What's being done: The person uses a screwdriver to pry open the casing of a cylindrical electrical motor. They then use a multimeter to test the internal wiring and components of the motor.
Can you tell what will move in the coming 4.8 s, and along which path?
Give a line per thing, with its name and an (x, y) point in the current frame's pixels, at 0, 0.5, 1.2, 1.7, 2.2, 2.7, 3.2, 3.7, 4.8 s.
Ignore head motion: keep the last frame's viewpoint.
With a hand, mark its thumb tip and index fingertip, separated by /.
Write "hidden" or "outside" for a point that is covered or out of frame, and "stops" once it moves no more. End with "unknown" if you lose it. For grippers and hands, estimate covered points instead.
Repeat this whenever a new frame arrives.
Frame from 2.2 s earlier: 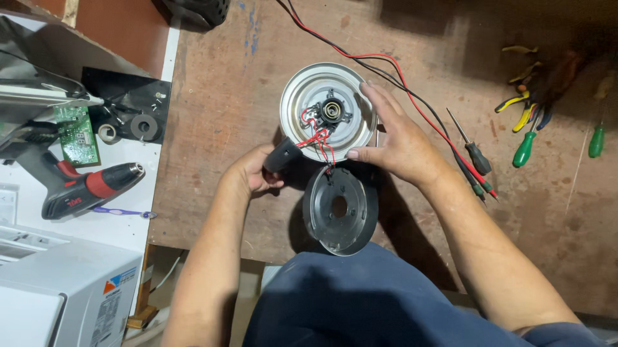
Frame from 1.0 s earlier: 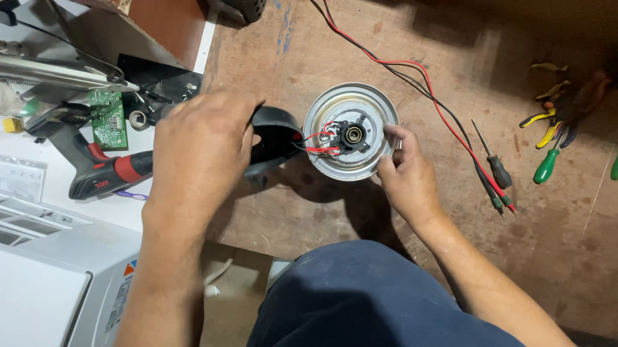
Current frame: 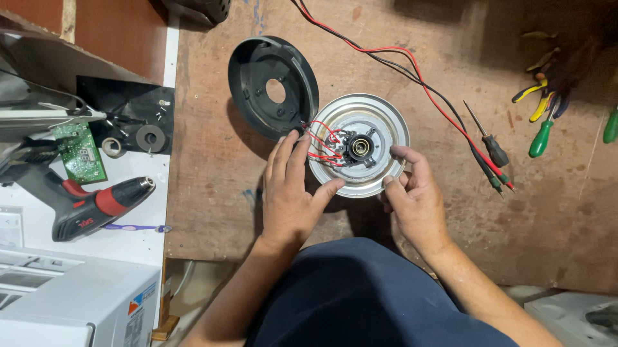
steel electric kettle body with exposed wiring: (358, 147) (369, 153) (376, 147) (365, 139) (366, 149) (376, 152) (355, 142) (335, 130) (336, 131)
red test probe with lead: (495, 171) (495, 171) (495, 171) (495, 171) (495, 171) (495, 171) (495, 171) (495, 171) (428, 124)
black test probe with lead: (488, 171) (488, 171) (488, 171) (488, 171) (488, 171) (488, 171) (488, 171) (488, 171) (419, 130)
left hand: (342, 183)/(305, 137) (355, 191)/(323, 140) (355, 178)/(338, 133) (341, 171)/(326, 126) (342, 184)/(322, 143) (345, 189)/(333, 147) (318, 172)/(306, 132) (313, 165)/(289, 122) (312, 159)/(306, 129)
right hand: (389, 181)/(395, 151) (402, 181)/(405, 152) (410, 173)/(412, 145) (405, 165)/(404, 138) (403, 174)/(403, 146) (412, 175)/(410, 148) (386, 172)/(391, 141) (370, 181)/(379, 139) (413, 140)/(403, 124)

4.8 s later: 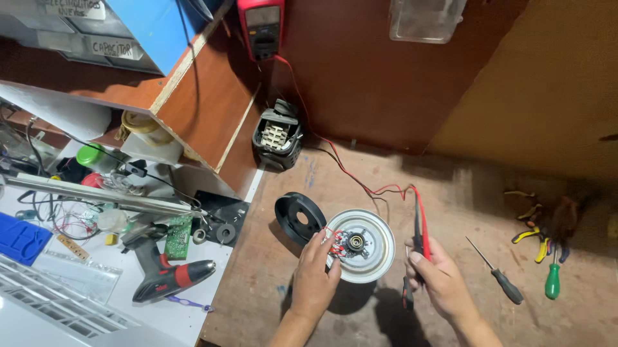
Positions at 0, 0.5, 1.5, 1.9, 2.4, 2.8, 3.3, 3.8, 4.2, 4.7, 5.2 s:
red test probe with lead: (426, 246) (386, 241) (393, 249) (388, 242) (385, 239) (385, 240) (385, 239) stops
black test probe with lead: (416, 248) (377, 237) (383, 239) (378, 234) (376, 232) stops
left hand: (336, 261)/(334, 237) (311, 213)/(313, 206) (249, 37)/(263, 42) (270, 61)/(250, 30) (277, 56)/(270, 43) (267, 58)/(274, 44) (262, 57)/(259, 52) (271, 45)/(275, 58) (269, 49)/(264, 58) (274, 45)/(267, 57) (270, 50)/(266, 55)
right hand: (413, 255)/(406, 243) (376, 245)/(372, 239) (381, 250)/(382, 244) (376, 246)/(377, 236) (375, 244)/(375, 237) (374, 243)/(375, 234) stops

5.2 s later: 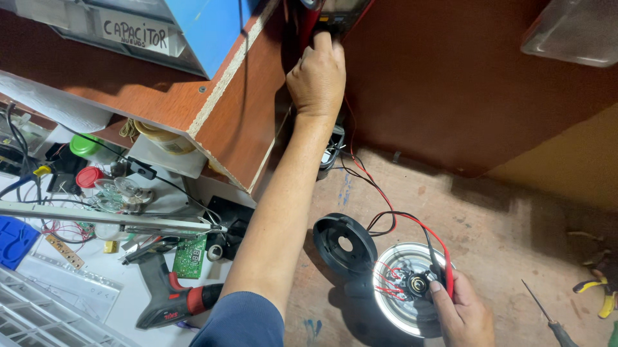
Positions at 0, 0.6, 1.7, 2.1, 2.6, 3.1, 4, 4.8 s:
steel electric kettle body with exposed wiring: (416, 288) (416, 288) (416, 288) (416, 288) (416, 288) (416, 288) (424, 299) (414, 315)
round black plastic base cover: (345, 245) (345, 245) (345, 245) (345, 245) (345, 245) (345, 245) (342, 274) (325, 323)
red digital multimeter: (334, 16) (349, 18) (358, 58) (336, 152) (307, 194) (299, 190) stops
red test probe with lead: (449, 281) (448, 280) (447, 282) (449, 292) (451, 297) (458, 295) (468, 299) (470, 297)
black test probe with lead: (436, 270) (435, 270) (435, 270) (435, 278) (436, 284) (444, 283) (451, 287) (458, 289)
left hand: (332, 40)/(326, 47) (341, 44)/(329, 51) (350, 54)/(351, 65) (332, 145)/(338, 143) (304, 198)/(303, 188) (296, 193)/(294, 185) (369, 299)/(353, 262) outside/(392, 324)
right hand: (437, 285)/(435, 273) (435, 285)/(436, 268) (436, 286)/(433, 271) (437, 295)/(435, 278) (436, 302)/(438, 283) (442, 298)/(443, 286) (452, 306)/(449, 292) (447, 300)/(449, 292)

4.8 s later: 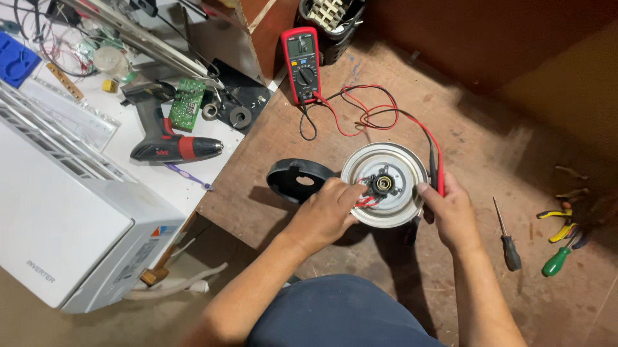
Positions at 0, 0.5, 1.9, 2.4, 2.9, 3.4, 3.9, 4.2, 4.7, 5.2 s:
steel electric kettle body with exposed wiring: (384, 184) (361, 221) (361, 222) (361, 220) stops
round black plastic base cover: (302, 180) (300, 223) (290, 215) stops
red test probe with lead: (441, 185) (417, 223) (419, 221) stops
black test probe with lead: (433, 177) (410, 217) (412, 217) stops
left hand: (355, 224)/(362, 189) (320, 185)/(319, 165) (300, 87)/(301, 75) (300, 87)/(300, 74) (295, 69)/(297, 59) (295, 69)/(295, 65) stops
right hand: (419, 185)/(423, 179) (401, 227)/(399, 213) (399, 227)/(402, 205) (399, 225)/(400, 204) (399, 225)/(402, 204) (399, 225)/(401, 205) (399, 224)/(401, 205) (399, 224)/(400, 204) stops

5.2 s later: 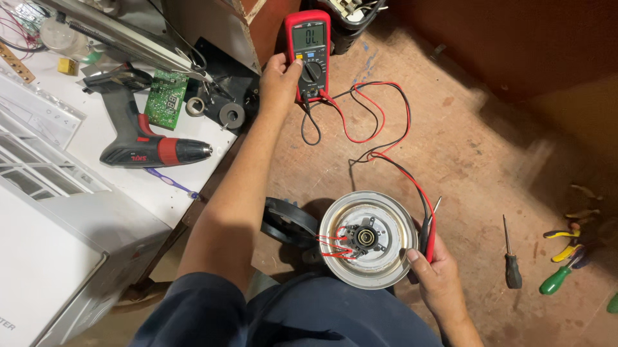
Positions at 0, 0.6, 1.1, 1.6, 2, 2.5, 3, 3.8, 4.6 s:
steel electric kettle body with exposed wiring: (368, 239) (382, 238) (400, 255) (419, 251) stops
red digital multimeter: (309, 55) (322, 116) stops
red test probe with lead: (430, 246) (452, 240) (457, 274) (456, 266) (454, 267) (458, 273) (452, 251) (452, 239) (448, 241)
black test probe with lead: (423, 239) (447, 231) (448, 270) (433, 257) (390, 253) (386, 246) (377, 233) (382, 241) (387, 237)
left hand: (299, 61)/(296, 55) (355, 287)/(362, 228) (379, 304)/(381, 248) (423, 278)/(421, 271) (393, 272)/(389, 255) (386, 270)/(390, 251) (389, 250)/(386, 233) (392, 251)/(391, 240) (396, 254)/(396, 243)
right hand: (409, 250)/(411, 221) (435, 239)/(429, 222) (476, 257)/(435, 246) (465, 249)/(434, 237) (471, 259)/(441, 245) (481, 240)/(434, 255) (481, 229)/(453, 236) (458, 215)/(460, 232) (456, 219)/(457, 234)

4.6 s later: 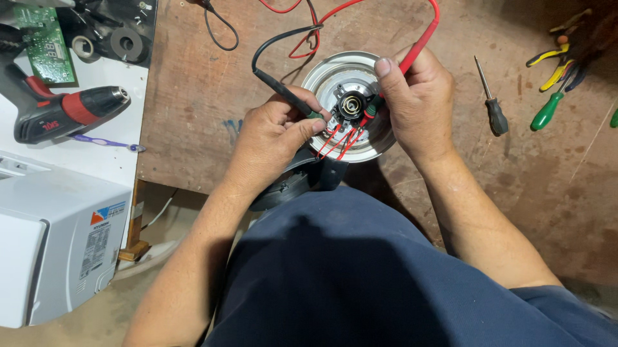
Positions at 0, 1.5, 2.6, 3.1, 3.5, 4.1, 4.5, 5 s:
red test probe with lead: (382, 93) (381, 107) (397, 106) (399, 106) (398, 104) (397, 106) (392, 99) (396, 103)
black test probe with lead: (307, 110) (308, 117) (254, 50) (251, 62) (251, 62) (269, 62) (263, 73) (258, 85)
left hand: (324, 126)/(319, 112) (325, 130)/(327, 111) (265, 65)/(247, 60) outside outside (259, 63)/(258, 59) (270, 64)/(271, 61) outside/(216, 5)
right hand: (381, 61)/(391, 81) (380, 78)/(390, 95) (390, 83)/(397, 95) (392, 85)/(399, 96) (391, 85)/(398, 96) (391, 84)/(398, 95) (384, 73)/(396, 79) (388, 78)/(399, 90)

